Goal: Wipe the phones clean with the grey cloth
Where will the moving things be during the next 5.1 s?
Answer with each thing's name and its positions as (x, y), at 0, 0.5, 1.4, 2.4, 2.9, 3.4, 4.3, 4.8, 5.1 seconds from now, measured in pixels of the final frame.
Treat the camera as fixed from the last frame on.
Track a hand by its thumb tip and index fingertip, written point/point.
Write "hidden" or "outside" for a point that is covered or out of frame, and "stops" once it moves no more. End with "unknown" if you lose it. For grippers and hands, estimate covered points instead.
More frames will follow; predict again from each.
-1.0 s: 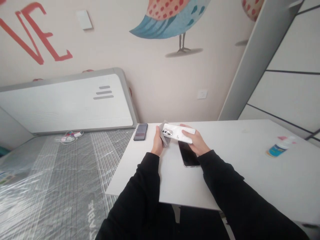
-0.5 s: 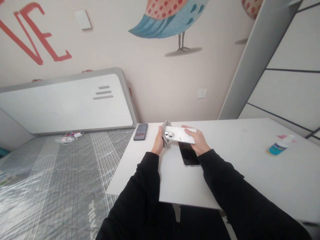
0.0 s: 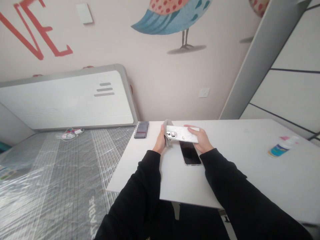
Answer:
white smartphone: (182, 134) (182, 138) (184, 134) (184, 135) (184, 138) (184, 137) (187, 131) stops
right hand: (185, 129)/(184, 127) (185, 131)/(184, 129) (189, 128)/(188, 127) (190, 128)/(188, 128) (188, 130)/(186, 130) (190, 129)/(188, 129) (195, 126)/(193, 125) stops

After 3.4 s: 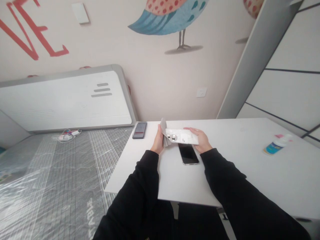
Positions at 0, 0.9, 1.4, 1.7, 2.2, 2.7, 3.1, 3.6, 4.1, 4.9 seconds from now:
white smartphone: (182, 137) (184, 131) (185, 131) (187, 131) (186, 131) (182, 136) (183, 131) (181, 138) (191, 134) (188, 135)
grey cloth: (165, 133) (168, 136) (168, 135) (168, 136) (168, 136) (167, 136) (168, 138) (172, 140) (180, 139) (182, 136)
right hand: (188, 129)/(186, 129) (193, 126)/(191, 125) (193, 126)/(192, 126) (195, 125)/(194, 125) (195, 126)/(193, 125) (187, 130)/(185, 128) (188, 132)/(190, 127) (181, 130)/(182, 126) (193, 125)/(192, 126) (188, 126)/(188, 126)

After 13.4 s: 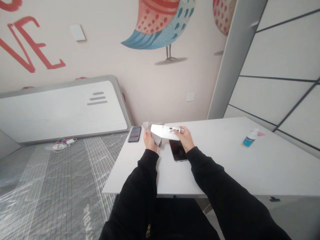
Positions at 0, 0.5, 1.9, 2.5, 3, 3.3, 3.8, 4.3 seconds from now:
white smartphone: (166, 132) (176, 134) (183, 127) (183, 128) (183, 129) (186, 128) (179, 131) (179, 132)
grey cloth: (153, 135) (164, 133) (171, 138) (168, 138) (170, 143) (170, 139) (167, 140) (167, 141)
left hand: (148, 128)/(150, 127) (162, 129)/(164, 128) (164, 131)/(173, 131) (168, 132)/(169, 130) (167, 132)/(170, 135) (171, 133)/(171, 133) (166, 131)/(167, 130) (161, 131)/(171, 129)
right hand: (173, 130)/(177, 129) (182, 124)/(184, 123) (181, 125)/(186, 117) (178, 127)/(180, 121) (178, 127)/(180, 122) (180, 126)/(182, 122) (174, 129)/(175, 125) (173, 130)/(174, 126)

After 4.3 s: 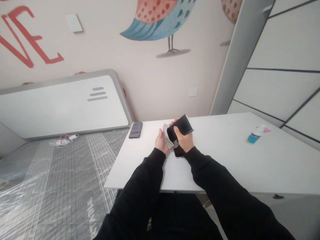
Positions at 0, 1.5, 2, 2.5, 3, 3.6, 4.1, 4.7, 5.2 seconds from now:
white smartphone: (180, 128) (181, 129) (179, 130) (178, 130) (178, 129) (179, 129) (180, 127) (185, 130) (178, 141)
grey cloth: (168, 137) (169, 139) (171, 140) (169, 140) (170, 141) (170, 140) (172, 141) (155, 129) (179, 127)
left hand: (162, 127)/(172, 125) (161, 127)/(173, 127) (161, 128)/(173, 126) (159, 128)/(172, 126) (160, 128)/(172, 125) (158, 128)/(171, 125) (162, 128)/(173, 126) (152, 124)/(154, 120) (183, 136)/(185, 127)
right hand: (174, 126)/(175, 122) (175, 127)/(176, 123) (174, 127)/(174, 122) (174, 128)/(174, 123) (173, 127)/(174, 122) (173, 127)/(174, 122) (175, 125)/(177, 121) (189, 118)/(184, 121) (184, 119)/(170, 125)

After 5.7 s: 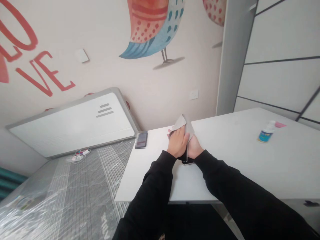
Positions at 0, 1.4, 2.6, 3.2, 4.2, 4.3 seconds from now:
white smartphone: (183, 147) (191, 135) (185, 135) (186, 144) hidden hidden
grey cloth: (182, 127) (196, 137) (187, 131) (184, 126) (187, 126) (185, 125)
left hand: (192, 137)/(191, 127) (200, 146)/(196, 132) (194, 139)/(190, 126) (189, 132)/(186, 120) (194, 134)/(190, 122) (191, 130)/(188, 119)
right hand: (186, 125)/(175, 126) (200, 121)/(186, 120) (193, 124)/(182, 123) (189, 124)/(180, 123) unknown

